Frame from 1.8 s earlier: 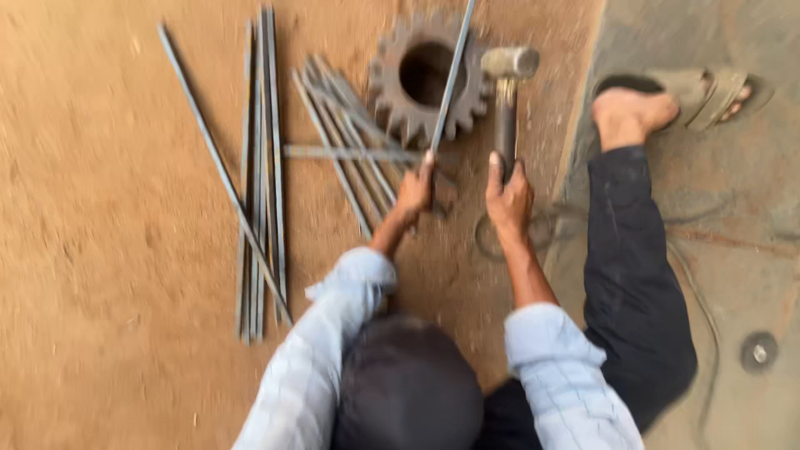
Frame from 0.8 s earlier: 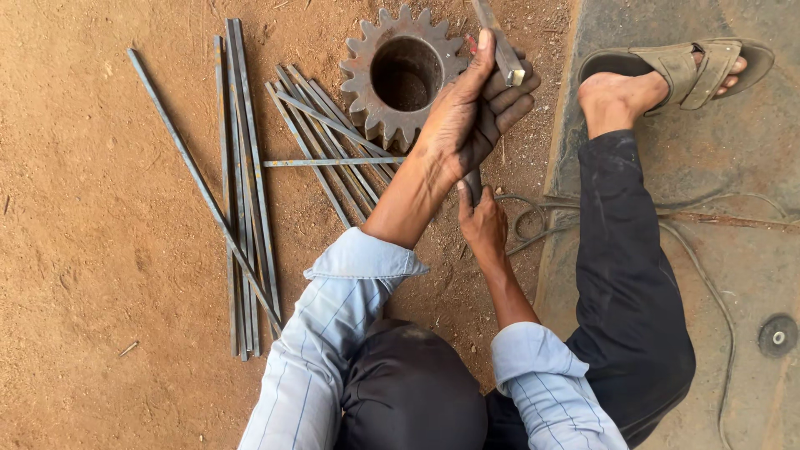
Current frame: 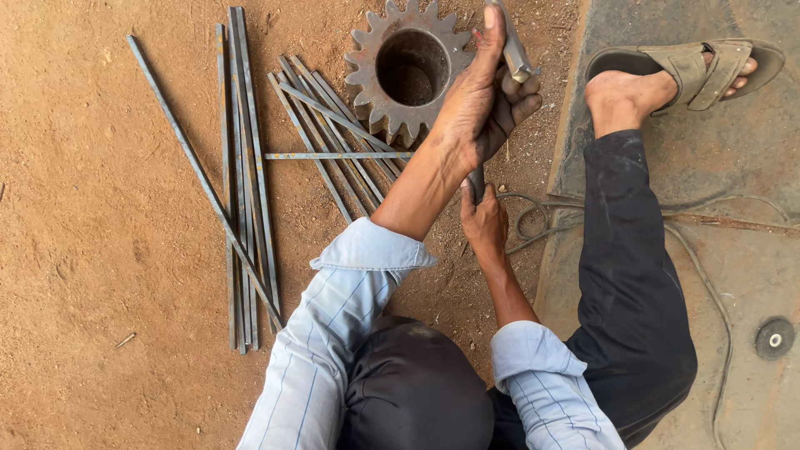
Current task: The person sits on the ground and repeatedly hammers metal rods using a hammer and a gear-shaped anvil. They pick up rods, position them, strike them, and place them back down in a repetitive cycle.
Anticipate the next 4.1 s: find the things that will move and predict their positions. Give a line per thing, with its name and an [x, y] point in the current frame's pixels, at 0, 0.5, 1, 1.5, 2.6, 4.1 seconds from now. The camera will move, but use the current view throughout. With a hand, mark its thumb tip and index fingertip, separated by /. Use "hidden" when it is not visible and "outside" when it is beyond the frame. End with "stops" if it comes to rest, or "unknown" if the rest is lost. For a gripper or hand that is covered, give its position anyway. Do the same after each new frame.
hammer: [476, 176] [476, 173] [495, 118] [519, 98] [453, 190] [449, 198]
long square metal rod: [510, 37] [490, 51] [425, 116] [423, 142] [512, 104] [512, 104]
long square metal rod: [205, 184] [205, 184] [205, 184] [205, 184] [194, 159] [492, 40]
left hand: [485, 29]/[515, 68] [471, 36]/[507, 61] [394, 209]/[398, 225] [375, 250]/[374, 256] [262, 265]/[248, 274] [482, 51]/[526, 38]
right hand: [465, 186]/[476, 194] [465, 186]/[474, 194] [488, 175]/[479, 177] [503, 149]/[507, 154] [455, 219]/[467, 229] [454, 228]/[458, 241]

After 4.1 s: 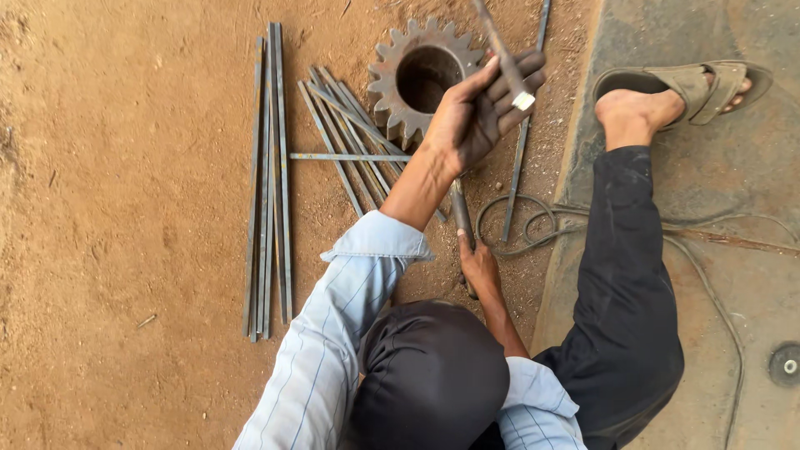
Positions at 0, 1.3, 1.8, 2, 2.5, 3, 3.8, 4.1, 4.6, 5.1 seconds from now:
hammer: [459, 206] [498, 105] [492, 100] [522, 88] [533, 95] [492, 140] [486, 189] [487, 181] [542, 106] [484, 143]
long square metal rod: [500, 50] [450, 86] [441, 116] [441, 116] [417, 162] [426, 142] [494, 68] [474, 74] [446, 113] [450, 111]
left hand: [491, 59]/[531, 50] [433, 145]/[432, 184] [406, 202]/[410, 230] [400, 220]/[396, 250] [358, 285]/[354, 313] [374, 256]/[379, 278] [484, 78]/[525, 84] [465, 105]/[493, 114] [413, 220]/[415, 247] [428, 175]/[450, 192]
right hand: [463, 235]/[467, 250] [479, 155]/[484, 153] [478, 147]/[486, 150] [499, 142]/[504, 160] [504, 145]/[507, 153] [479, 188]/[496, 198] [472, 198]/[491, 193] [471, 195]/[478, 204] [506, 171]/[504, 159] [479, 193]/[490, 202]

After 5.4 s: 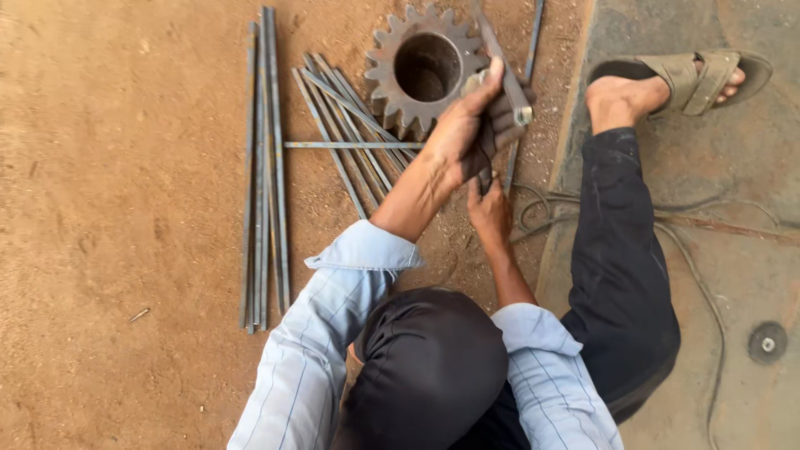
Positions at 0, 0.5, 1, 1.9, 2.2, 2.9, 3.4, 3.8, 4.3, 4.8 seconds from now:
hammer: [484, 172] [483, 181] [481, 134] [483, 126] [481, 132] [486, 144] [593, 98] [550, 86] [524, 83] [490, 122]
long square metal rod: [499, 60] [507, 62] [447, 85] [415, 149] [451, 81] [469, 76] [442, 96] [437, 111] [425, 127] [430, 98]
left hand: [493, 64]/[519, 82] [495, 56]/[528, 80] [430, 142]/[449, 153] [365, 273]/[371, 279] [434, 152]/[456, 161] [464, 104]/[495, 119] [415, 176]/[413, 192] [403, 206]/[400, 219] [370, 259]/[369, 266] [384, 218]/[396, 236]
right hand: [471, 178]/[487, 178] [470, 183]/[488, 178] [472, 179]/[480, 185] [475, 172]/[487, 184] [478, 181]/[486, 186] [474, 183]/[473, 203] [527, 170]/[514, 163] [520, 159]/[507, 161] [499, 152]/[492, 144] [478, 172]/[482, 183]

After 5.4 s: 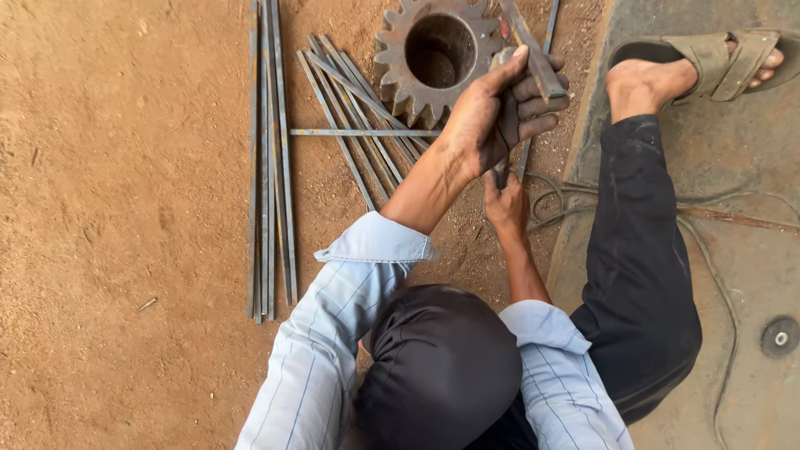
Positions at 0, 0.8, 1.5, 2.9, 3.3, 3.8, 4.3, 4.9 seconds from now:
hammer: [502, 165] [510, 103] [495, 112] [488, 121] [535, 84] [493, 116] [497, 169] [494, 174]
long square metal rod: [531, 48] [446, 92] [434, 102] [459, 85] [447, 93] [447, 103] [515, 63] [529, 63]
left hand: [516, 51]/[556, 63] [411, 189]/[414, 211] [393, 221]/[396, 229] [441, 154]/[457, 170] [420, 184]/[419, 205] [415, 198]/[417, 218] [502, 68]/[539, 79] [514, 55]/[541, 78]
right hand: [488, 171]/[497, 184] [502, 159]/[492, 173] [483, 160]/[493, 175] [478, 171]/[477, 185] [508, 160]/[500, 164] [482, 169]/[491, 186] [483, 171]/[488, 190] [481, 173]/[485, 190]

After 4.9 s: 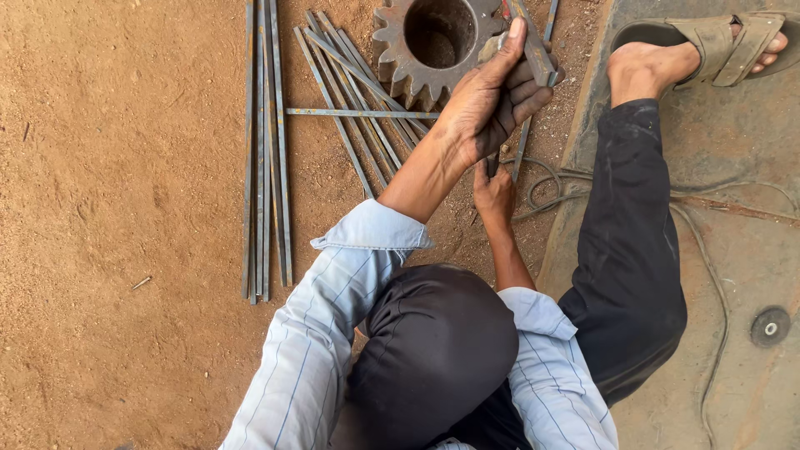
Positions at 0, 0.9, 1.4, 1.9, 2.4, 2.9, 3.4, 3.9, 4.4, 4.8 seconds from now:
hammer: [492, 160] [568, 78] [545, 65] [534, 69] [497, 97] [502, 50] [501, 50] [504, 43] [499, 92] [505, 94]
long square metal rod: [530, 40] [433, 114] [414, 149] [407, 154] [431, 98] [528, 55] [530, 65] [539, 67] [476, 84] [417, 125]
left hand: [515, 31]/[542, 56] [373, 237]/[373, 262] [347, 269]/[342, 293] [337, 273]/[334, 299] [377, 206]/[385, 228] [514, 49]/[544, 63] [508, 57]/[543, 71] [519, 43]/[542, 81] [467, 79]/[495, 93] [355, 248]/[357, 271]
right hand: [479, 158]/[483, 176] [530, 141]/[517, 143] [520, 144]/[508, 135] [515, 126]/[507, 131] [484, 148]/[482, 166] [481, 157]/[495, 162] [478, 160]/[497, 151] [481, 167]/[497, 153] [481, 156]/[490, 164] [493, 146]/[488, 162]

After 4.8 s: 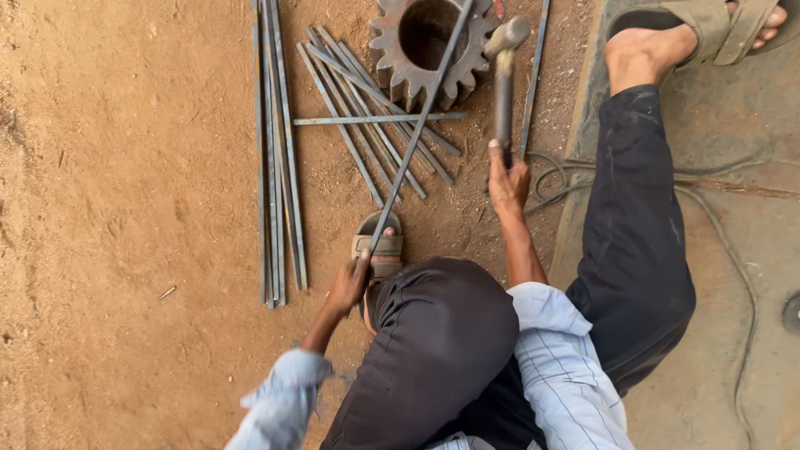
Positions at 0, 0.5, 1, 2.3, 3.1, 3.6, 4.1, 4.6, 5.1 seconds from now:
hammer: [504, 90] [515, 71] [481, 69] [487, 77] [490, 146] [488, 155] [488, 158] [494, 99] [524, 74]
long square metal rod: [420, 127] [416, 144] [400, 144] [387, 147] [506, 28] [522, 17] [526, 21] [465, 74] [453, 65]
left hand: [366, 251]/[369, 273] [348, 266]/[349, 289] [336, 263]/[337, 288] [311, 244]/[301, 275] [487, 33]/[532, 31] [504, 17]/[544, 18] [506, 18]/[549, 22] [459, 136]/[484, 152] [444, 118]/[443, 159]
right hand: [495, 141]/[492, 159] [504, 120]/[499, 132] [483, 123]/[488, 141] [484, 138]/[492, 155] [480, 158]/[488, 172] [477, 160]/[487, 173] [477, 159]/[486, 170] [491, 151]/[479, 164] [507, 140]/[501, 135]

